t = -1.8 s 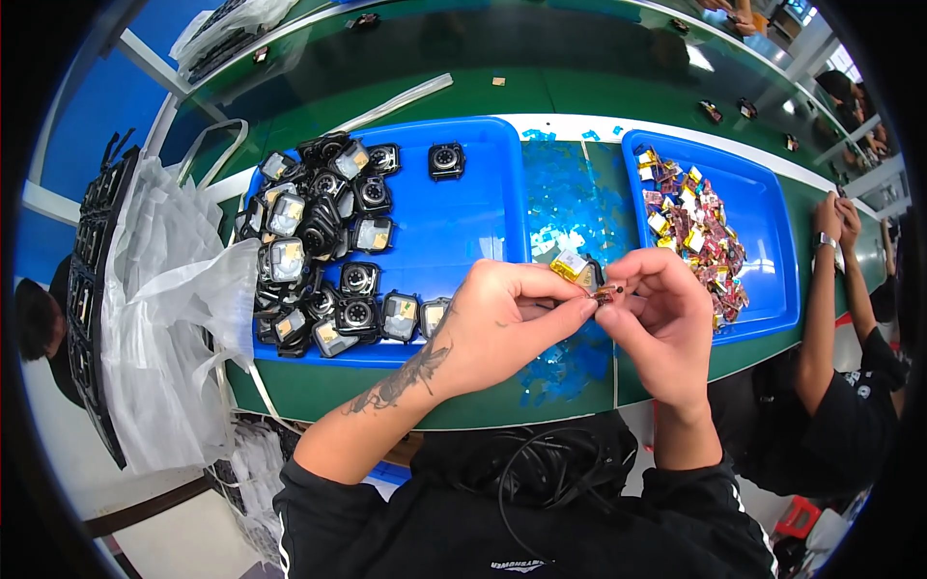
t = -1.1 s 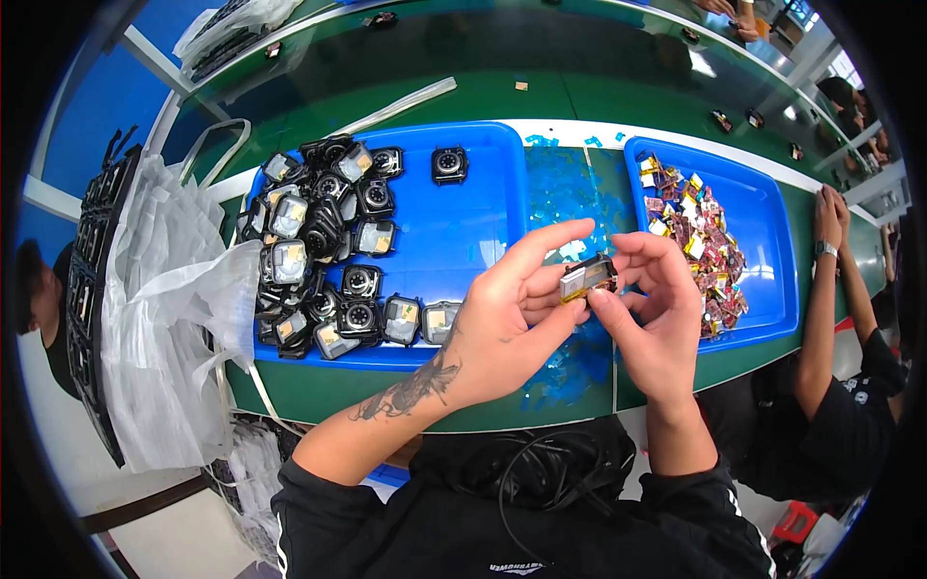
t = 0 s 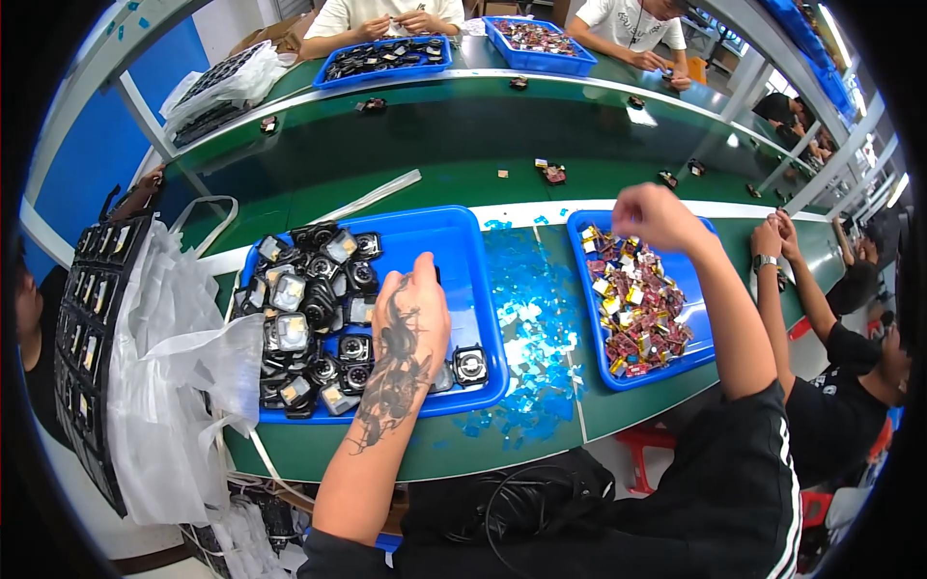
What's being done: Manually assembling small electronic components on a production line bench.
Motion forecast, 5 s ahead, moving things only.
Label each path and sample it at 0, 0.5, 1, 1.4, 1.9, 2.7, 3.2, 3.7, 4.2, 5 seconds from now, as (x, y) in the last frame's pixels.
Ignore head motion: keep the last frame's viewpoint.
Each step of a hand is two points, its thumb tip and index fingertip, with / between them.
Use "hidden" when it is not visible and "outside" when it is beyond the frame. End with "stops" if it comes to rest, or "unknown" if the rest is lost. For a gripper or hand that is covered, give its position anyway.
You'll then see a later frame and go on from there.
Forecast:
black smartwatch case: (433, 275) (455, 290) (459, 294) (482, 327) (475, 328) (486, 333) (495, 313) (491, 320) (524, 311) (530, 306)
red circuit board with battery: hidden hidden (636, 259) (548, 305) (504, 347) (520, 351) (509, 348) (461, 374) (525, 347) (543, 336)
left hand: (427, 291)/(427, 263) (458, 281)/(454, 268) (468, 288)/(462, 253) (521, 322)/(532, 303) (531, 334)/(529, 324) (536, 339)/(537, 330) (507, 318)/(500, 278) (527, 320)/(529, 283) (533, 338)/(537, 290) (524, 327)/(532, 281)
right hand: (619, 230)/(621, 220) (602, 233)/(611, 230) (648, 242)/(653, 251) (612, 282)/(609, 288) (546, 335)/(543, 322) (553, 329)/(545, 311) (563, 316)/(557, 309) (547, 327)/(539, 305) (547, 323)/(547, 316) (566, 343)/(572, 311)

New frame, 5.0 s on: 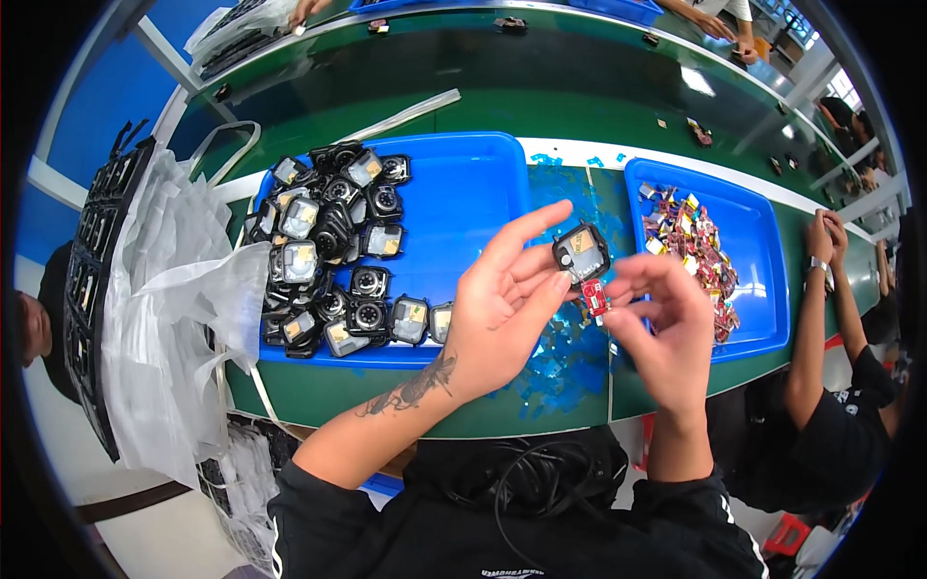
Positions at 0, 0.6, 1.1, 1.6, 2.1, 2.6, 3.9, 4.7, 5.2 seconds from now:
black smartwatch case: (581, 253) (584, 296) (592, 275) (575, 278) (585, 104) (603, 105) stops
red circuit board with battery: (594, 298) (610, 317) (608, 299) (582, 287) (582, 99) (601, 101) stops
black smartwatch case: (382, 240) (382, 240) (382, 240) (382, 240) (399, 247) (416, 254) (539, 267) (549, 272) (525, 259)
red circuit board with battery: hidden hidden hidden hidden hidden hidden (597, 301) (597, 307) (563, 293)
left hand: (563, 279)/(578, 226) (569, 327)/(582, 312) (569, 318)/(592, 272) (574, 310)/(592, 256) (398, 249)/(390, 235) (412, 258)/(400, 241) (575, 300)/(573, 288) (574, 313)/(576, 294) (563, 287)/(563, 274)
right hand: (607, 305)/(619, 269) (620, 312)/(621, 314) (596, 310)/(619, 288) (591, 294)/(616, 262) (579, 117)/(589, 97) (636, 138)/(641, 131) (591, 296)/(596, 287) (598, 284)/(595, 288) (605, 257)/(603, 231)

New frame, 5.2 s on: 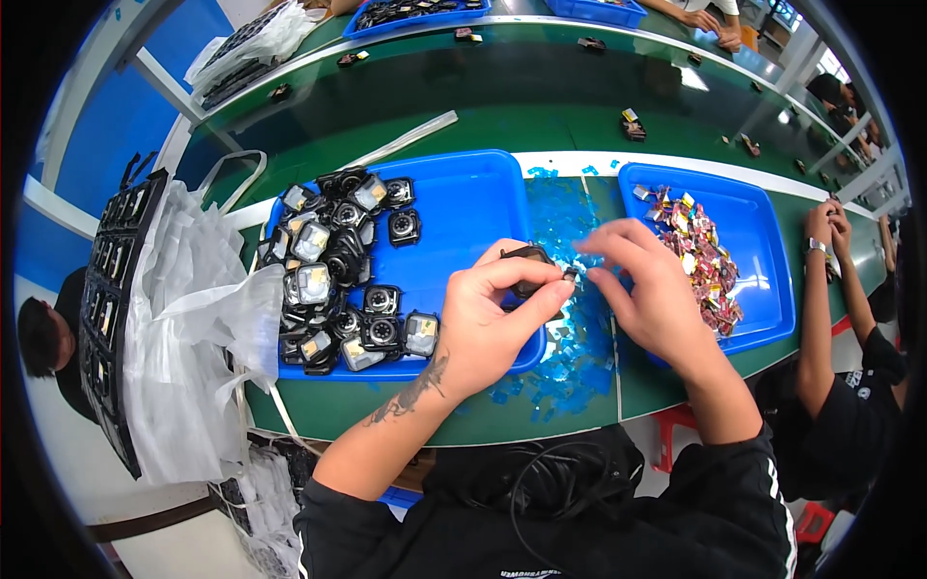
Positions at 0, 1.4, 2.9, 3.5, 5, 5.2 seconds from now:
black smartwatch case: (527, 269) (533, 278) (586, 281) stops
red circuit board with battery: (565, 300) (569, 312) (579, 322) stops
left hand: (564, 293)/(564, 281) (568, 303)/(566, 290) (569, 308)/(582, 250) (566, 312)/(569, 250) (571, 312)/(583, 250) (569, 318)/(585, 253)
right hand: (604, 262)/(600, 237) (653, 283)/(659, 247) (588, 291)/(609, 286) (586, 310)/(591, 295) (594, 300)/(594, 291) (593, 302)/(617, 304)

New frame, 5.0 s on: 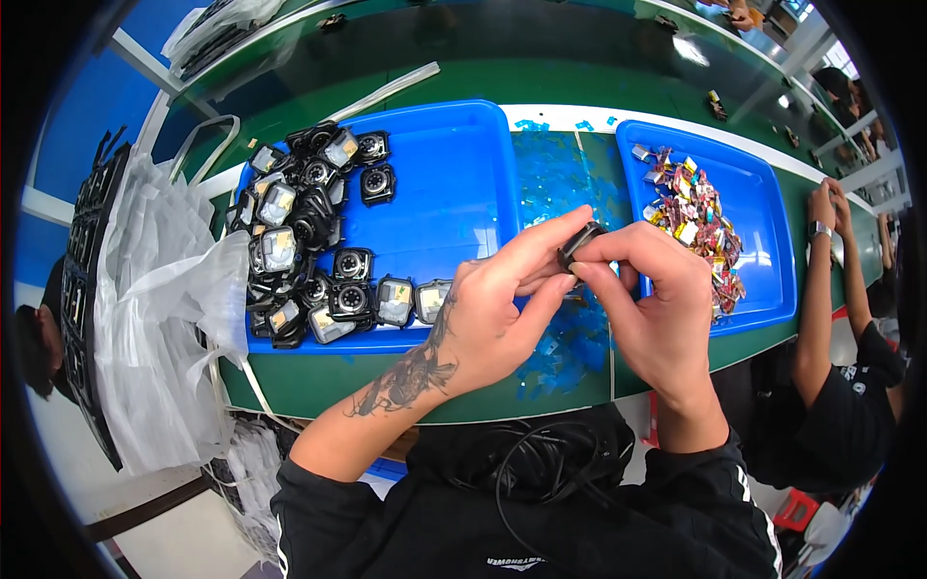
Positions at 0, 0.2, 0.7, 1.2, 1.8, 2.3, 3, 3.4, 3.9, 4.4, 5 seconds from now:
black smartwatch case: (582, 245) (585, 251) (579, 233) (576, 217) (573, 284) (580, 288) (572, 299) (591, 273) (590, 277) (594, 280) (556, 46)
red circuit board with battery: (577, 291) (579, 296) (580, 284) (583, 271) (595, 315) (602, 327) (604, 306) (594, 292) (593, 290) (602, 290) (563, 58)
black smartwatch case: (377, 184) (377, 184) (377, 184) (377, 184) (377, 184) (377, 184) (377, 184) (377, 184) (377, 184) (377, 184) (405, 187)
left hand: (562, 280)/(577, 210) (560, 285)/(580, 213) (556, 263)/(545, 189) (542, 258)/(576, 230) (558, 307)/(573, 292) (570, 320)/(584, 300) (573, 329)/(575, 315) (575, 317)/(599, 272) (580, 310)/(602, 267) (580, 306)/(603, 266) (399, 197)/(379, 155)
right hand: (589, 267)/(590, 256) (587, 269)/(615, 272) (616, 253)/(632, 209) (583, 291)/(592, 270) (601, 308)/(601, 306) (612, 316)/(607, 310) (615, 315)/(609, 288) (605, 299)/(629, 272) (603, 299)/(634, 262) (603, 294)/(637, 247) (568, 72)/(577, 53)

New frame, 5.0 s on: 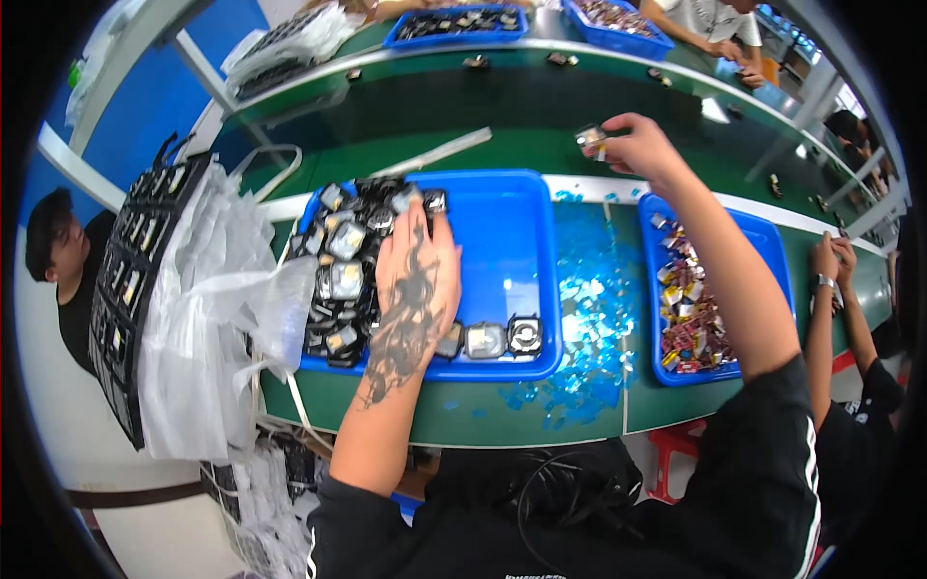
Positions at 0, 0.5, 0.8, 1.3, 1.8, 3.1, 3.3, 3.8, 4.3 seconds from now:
black smartwatch case: (591, 140) (617, 147) stops
red circuit board with battery: (595, 149) (622, 151) stops
black smartwatch case: (462, 241) (479, 245) (539, 256) (537, 271) (556, 281) (567, 298) (563, 293) (592, 288) (597, 291)
red circuit board with battery: hidden hidden hidden (705, 254) (616, 330) (620, 324) (624, 339) (582, 331) (588, 341)
left hand: (452, 249)/(438, 212) (473, 262)/(471, 229) (515, 248)/(539, 228) (568, 295)/(577, 279) (595, 327)/(596, 306) (588, 330)/(593, 296) (568, 319)/(569, 265) (577, 303)/(577, 266) (581, 317)/(589, 268)
right hand: (595, 148)/(604, 129) (657, 142)/(659, 140) (688, 231)/(686, 222) (707, 241)/(700, 243) (619, 319)/(617, 302) (631, 306)/(633, 291) (617, 317)/(611, 306) (600, 318)/(594, 305) (599, 317)/(603, 302)

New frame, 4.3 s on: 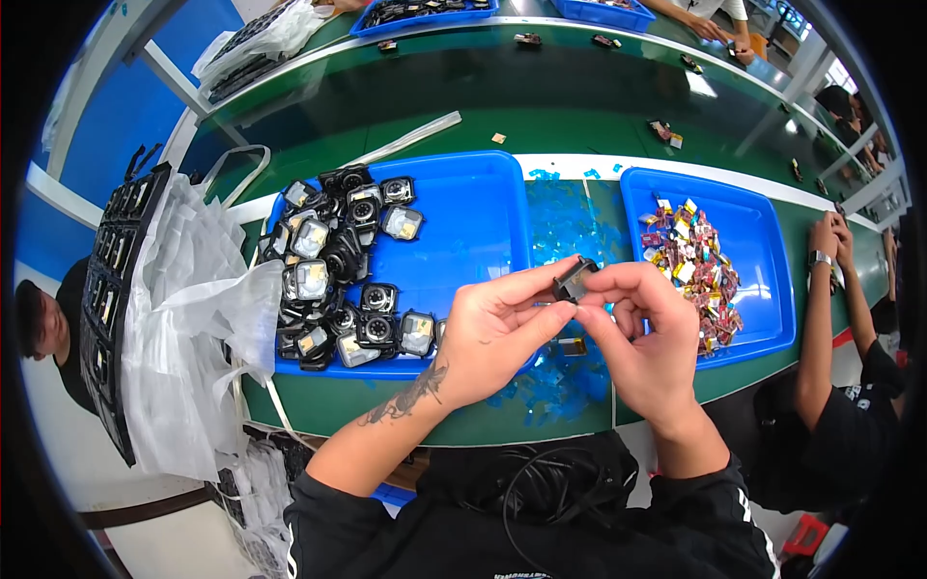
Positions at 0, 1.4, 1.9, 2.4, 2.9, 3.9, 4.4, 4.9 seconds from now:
black smartwatch case: (577, 282) (574, 270) (580, 316) (574, 321) (580, 291) (580, 296) (579, 298) (580, 290)
red circuit board with battery: (571, 336) (587, 310) (599, 332) (583, 342) (579, 314) stops
left hand: (563, 310)/(570, 254) (552, 292)/(563, 239) (577, 347)/(588, 327) (564, 347)/(583, 323) (564, 328)/(587, 280) (577, 334)/(581, 267) stops
right hand: (584, 308)/(586, 291) (596, 327)/(600, 301) (610, 337)/(614, 321) (594, 337)/(602, 296) (589, 315)/(614, 276) (594, 312)/(605, 275) (600, 313)/(597, 295) (593, 314)/(601, 299)

